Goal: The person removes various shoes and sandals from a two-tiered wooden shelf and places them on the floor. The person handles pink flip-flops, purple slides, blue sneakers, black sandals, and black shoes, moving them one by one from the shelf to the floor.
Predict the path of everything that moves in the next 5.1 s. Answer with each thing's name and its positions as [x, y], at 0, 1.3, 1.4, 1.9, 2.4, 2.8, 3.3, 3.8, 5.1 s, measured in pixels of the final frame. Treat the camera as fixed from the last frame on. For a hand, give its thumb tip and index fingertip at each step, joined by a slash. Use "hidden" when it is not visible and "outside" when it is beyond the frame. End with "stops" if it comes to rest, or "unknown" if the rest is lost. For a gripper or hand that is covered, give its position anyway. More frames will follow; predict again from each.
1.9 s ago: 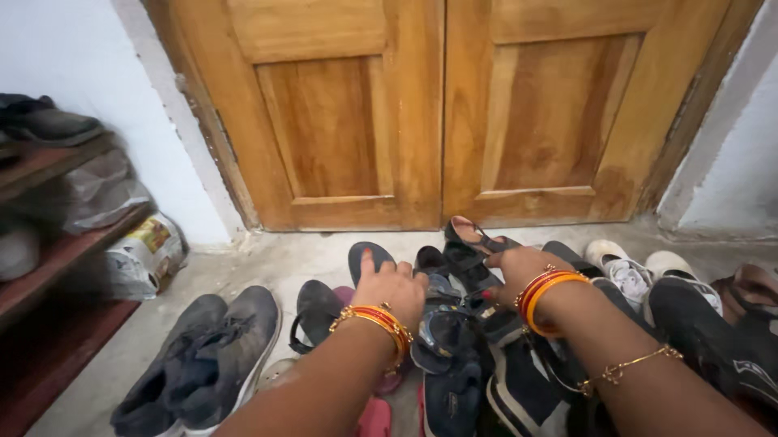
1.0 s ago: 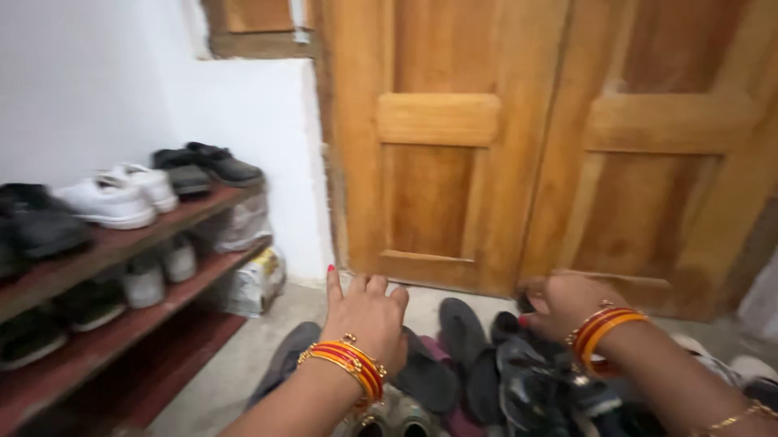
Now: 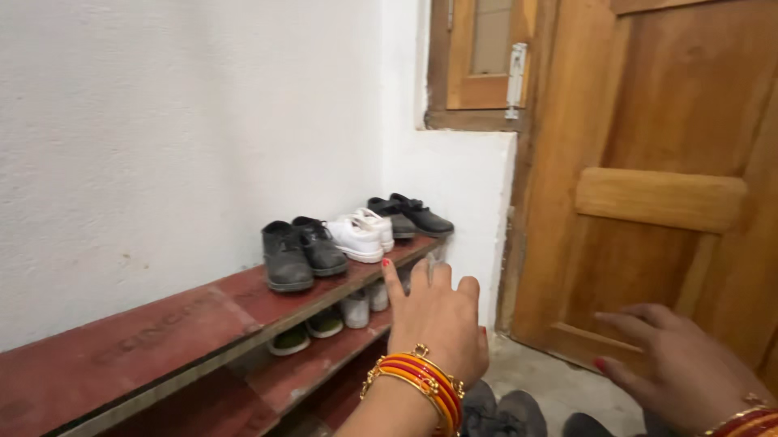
black lace-up shoe: [286, 259] [286, 259] [286, 259] [286, 259] [286, 259] [284, 260] [281, 263] [257, 267] [237, 269]
black lace-up shoe: [320, 248] [320, 248] [320, 248] [320, 248] [320, 248] [303, 237] [300, 241] [295, 251] [287, 263]
left hand: [479, 332]/[465, 291] [280, 311]/[260, 279] [272, 313]/[253, 278] [258, 315]/[243, 283] [265, 322]/[254, 293] [274, 313]/[260, 286] [277, 311]/[256, 281] [275, 317]/[249, 272] [264, 315]/[256, 272]
right hand: [602, 362]/[609, 322] [340, 305]/[347, 274] [336, 304]/[343, 272] [303, 292]/[312, 260] [282, 282]/[309, 234] [276, 277]/[303, 227] [271, 272]/[302, 232] [264, 272]/[291, 237] [300, 305]/[269, 237]

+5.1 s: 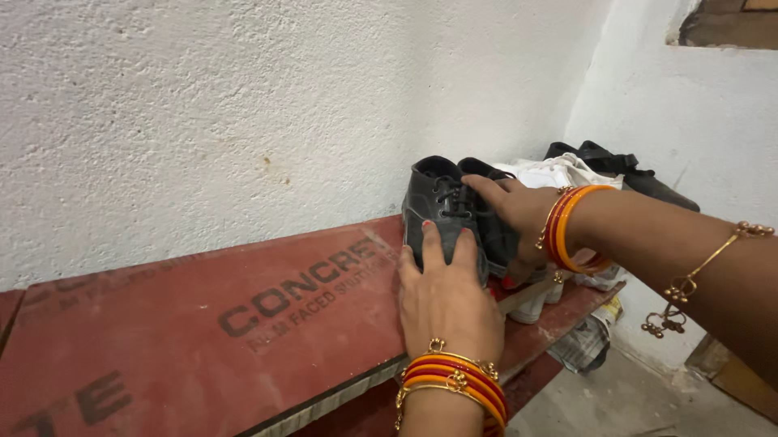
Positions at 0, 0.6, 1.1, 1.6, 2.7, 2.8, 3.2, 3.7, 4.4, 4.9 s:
black lace-up shoe: [439, 216] [441, 210] [439, 209] [437, 206] [431, 214] [426, 214] [432, 214] [428, 215] [429, 220] [423, 216]
black lace-up shoe: [489, 218] [487, 216] [492, 214] [496, 210] [495, 224] [491, 226] [496, 226] [494, 229] [494, 235] [489, 234]
left hand: [478, 298]/[464, 225] [487, 288]/[449, 214] [478, 282]/[449, 208] [483, 288]/[448, 208] [458, 292]/[398, 226] [450, 288]/[389, 225] [455, 290]/[394, 231] [454, 293]/[396, 234] stops
right hand: [518, 289]/[466, 174] [504, 289]/[470, 171] [498, 290]/[491, 165] [494, 267]/[529, 189] [480, 283]/[518, 238] [484, 287]/[535, 248] [475, 289]/[539, 245] [477, 292]/[529, 243] [479, 294]/[523, 248] [480, 292]/[522, 248]

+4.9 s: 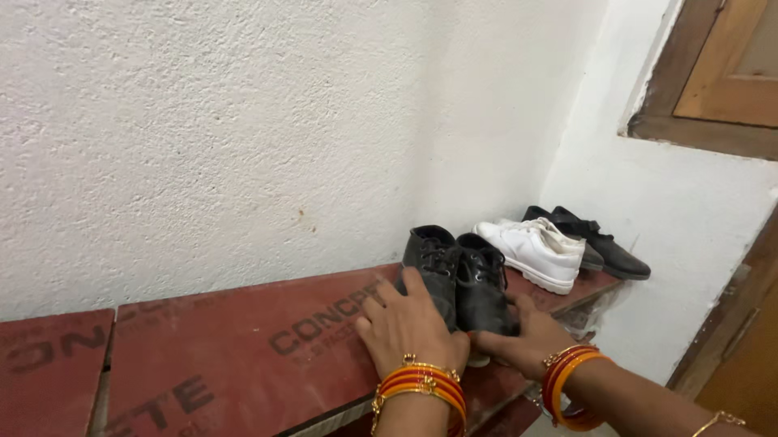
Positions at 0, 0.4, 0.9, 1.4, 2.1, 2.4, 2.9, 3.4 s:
black lace-up shoe: [483, 286] [480, 292] [478, 294] [476, 296] [476, 295] [480, 298] stops
left hand: [456, 343]/[408, 285] [465, 366]/[432, 266] [455, 367]/[447, 272] [456, 354]/[447, 267] [456, 346]/[433, 261] [470, 361]/[438, 264] [474, 361]/[442, 281] [467, 357]/[441, 283]
right hand: [475, 339]/[510, 302] [478, 355]/[502, 265] [483, 369]/[460, 273] [485, 370]/[464, 278] [489, 370]/[461, 283] [497, 368]/[461, 288] [501, 374]/[472, 274] [509, 384]/[467, 272]

